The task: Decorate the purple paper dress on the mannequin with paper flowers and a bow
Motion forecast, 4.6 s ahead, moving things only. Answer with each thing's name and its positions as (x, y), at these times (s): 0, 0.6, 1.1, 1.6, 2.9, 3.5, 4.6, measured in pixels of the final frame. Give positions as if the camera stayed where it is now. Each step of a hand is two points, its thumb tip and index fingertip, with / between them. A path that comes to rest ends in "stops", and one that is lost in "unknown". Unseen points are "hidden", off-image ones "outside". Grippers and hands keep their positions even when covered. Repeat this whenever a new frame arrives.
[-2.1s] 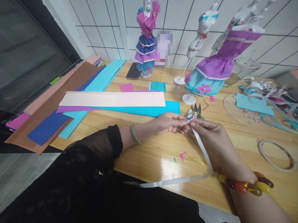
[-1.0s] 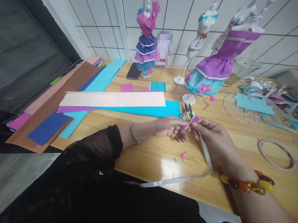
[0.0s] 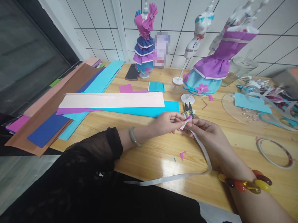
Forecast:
purple pleated paper bow: (187, 121) (186, 119) (185, 115) (182, 113) (186, 120) (186, 120) (183, 115)
long white tape strip: (203, 173) (201, 174) (189, 171) (188, 163) (199, 171) (201, 172) (193, 164)
yellow and black thread snips: (189, 111) (189, 111) (189, 111) (189, 111) (189, 111) (189, 111) (200, 130)
left hand: (188, 124)/(186, 122) (187, 122)/(185, 125) (186, 119)/(183, 121) (184, 116)/(181, 120) (188, 123)/(185, 126) (190, 124)/(185, 126) (185, 119)/(181, 121)
right hand: (187, 124)/(184, 124) (187, 125)/(184, 122) (197, 120)/(196, 111) (209, 115)/(209, 108) (196, 123)/(195, 122) (187, 126)/(185, 125) (200, 123)/(200, 122)

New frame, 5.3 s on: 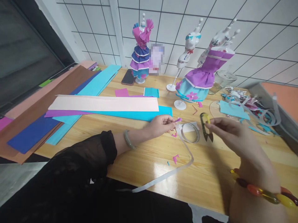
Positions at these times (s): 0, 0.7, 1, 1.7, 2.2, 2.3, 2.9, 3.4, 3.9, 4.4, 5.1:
purple pleated paper bow: (178, 121) (176, 118) (176, 118) (175, 119) (178, 121) (178, 122) (180, 123) (181, 124) (181, 126) (181, 126) (179, 121)
long white tape strip: (185, 166) (182, 168) (184, 169) (181, 182) (187, 176) (188, 176) (188, 179) stops
yellow and black thread snips: (193, 135) (196, 135) (192, 146) (193, 139) (197, 128) (197, 126) (202, 122) (201, 122) (198, 123) (196, 123) (203, 121)
left hand: (180, 125)/(176, 126) (180, 122)/(176, 124) (180, 122)/(176, 123) (178, 121)/(174, 123) (181, 127)/(178, 125) (181, 130)/(179, 125) (182, 129)/(179, 126) (182, 130)/(180, 127) (184, 133)/(182, 129) (183, 133)/(182, 129) (182, 129)/(180, 125)

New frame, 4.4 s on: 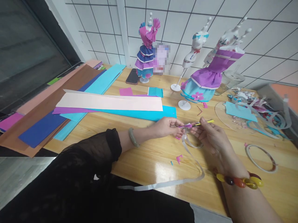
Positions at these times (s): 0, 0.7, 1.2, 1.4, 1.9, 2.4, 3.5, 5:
purple pleated paper bow: (186, 126) (184, 121) (184, 120) (185, 120) (187, 122) (187, 122) (182, 119) (184, 127)
long white tape strip: (193, 180) (192, 179) (192, 179) (192, 179) (193, 181) hidden (213, 192) (215, 195)
yellow and black thread snips: (202, 123) (208, 122) (206, 128) (205, 130) (207, 131) hidden (220, 122) (227, 132)
thin roll of white tape: (194, 138) (194, 138) (194, 138) (195, 137) (198, 142) hidden hidden (229, 136)
left hand: (188, 133)/(186, 129) (186, 129)/(184, 125) (187, 129)/(183, 124) (187, 128)/(184, 124) (188, 128)/(188, 125) (188, 131)/(187, 124) (184, 122)/(183, 123) (186, 125)/(183, 133)
right hand: (200, 120)/(196, 123) (210, 116)/(205, 116) unknown

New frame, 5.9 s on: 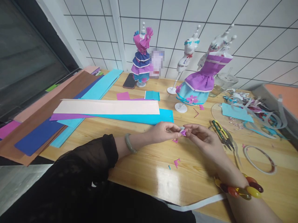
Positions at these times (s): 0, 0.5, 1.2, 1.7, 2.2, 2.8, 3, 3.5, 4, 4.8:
left hand: (184, 137)/(183, 134) (183, 134)/(181, 132) (184, 134)/(183, 132) (182, 132)/(179, 130) (183, 133)/(180, 130) (183, 133)/(179, 132) (184, 134)/(179, 134) (184, 134)/(181, 135) (183, 135)/(180, 136) (182, 134)/(179, 133)
right hand: (186, 134)/(184, 129) (188, 132)/(186, 126) (185, 134)/(183, 126) (189, 130)/(188, 124) (188, 131)/(188, 123) (182, 134)/(181, 132) (182, 133)/(181, 134) (183, 133)/(182, 130) (183, 133)/(183, 129) (181, 134)/(181, 127)

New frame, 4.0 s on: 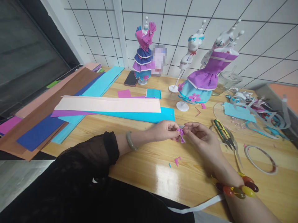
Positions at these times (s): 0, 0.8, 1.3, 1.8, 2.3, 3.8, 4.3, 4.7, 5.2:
purple pleated paper bow: (181, 134) (180, 132) (180, 130) (181, 129) (183, 128) (179, 126) (180, 128) (179, 126) (181, 129)
left hand: (184, 134)/(181, 135) (183, 133)/(180, 132) (184, 130)/(180, 129) (185, 129)/(180, 129) (184, 128)/(182, 127) (183, 127)/(180, 125) (184, 131)/(182, 125) (182, 127)/(180, 124) (185, 136)/(185, 132)

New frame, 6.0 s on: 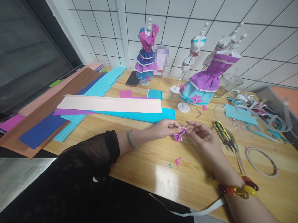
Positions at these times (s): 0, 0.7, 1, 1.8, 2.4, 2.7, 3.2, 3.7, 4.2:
purple pleated paper bow: (180, 134) (180, 131) (183, 129) (181, 129) (181, 131) (180, 129) (183, 128) (182, 130) (184, 127)
left hand: (185, 131)/(184, 133) (185, 127)/(183, 128) (184, 126)/(181, 127) (184, 129)/(182, 130) (185, 129)/(182, 130) (184, 128)/(181, 129) (185, 130)/(183, 130) (186, 131)/(183, 132) (185, 131)/(182, 126)

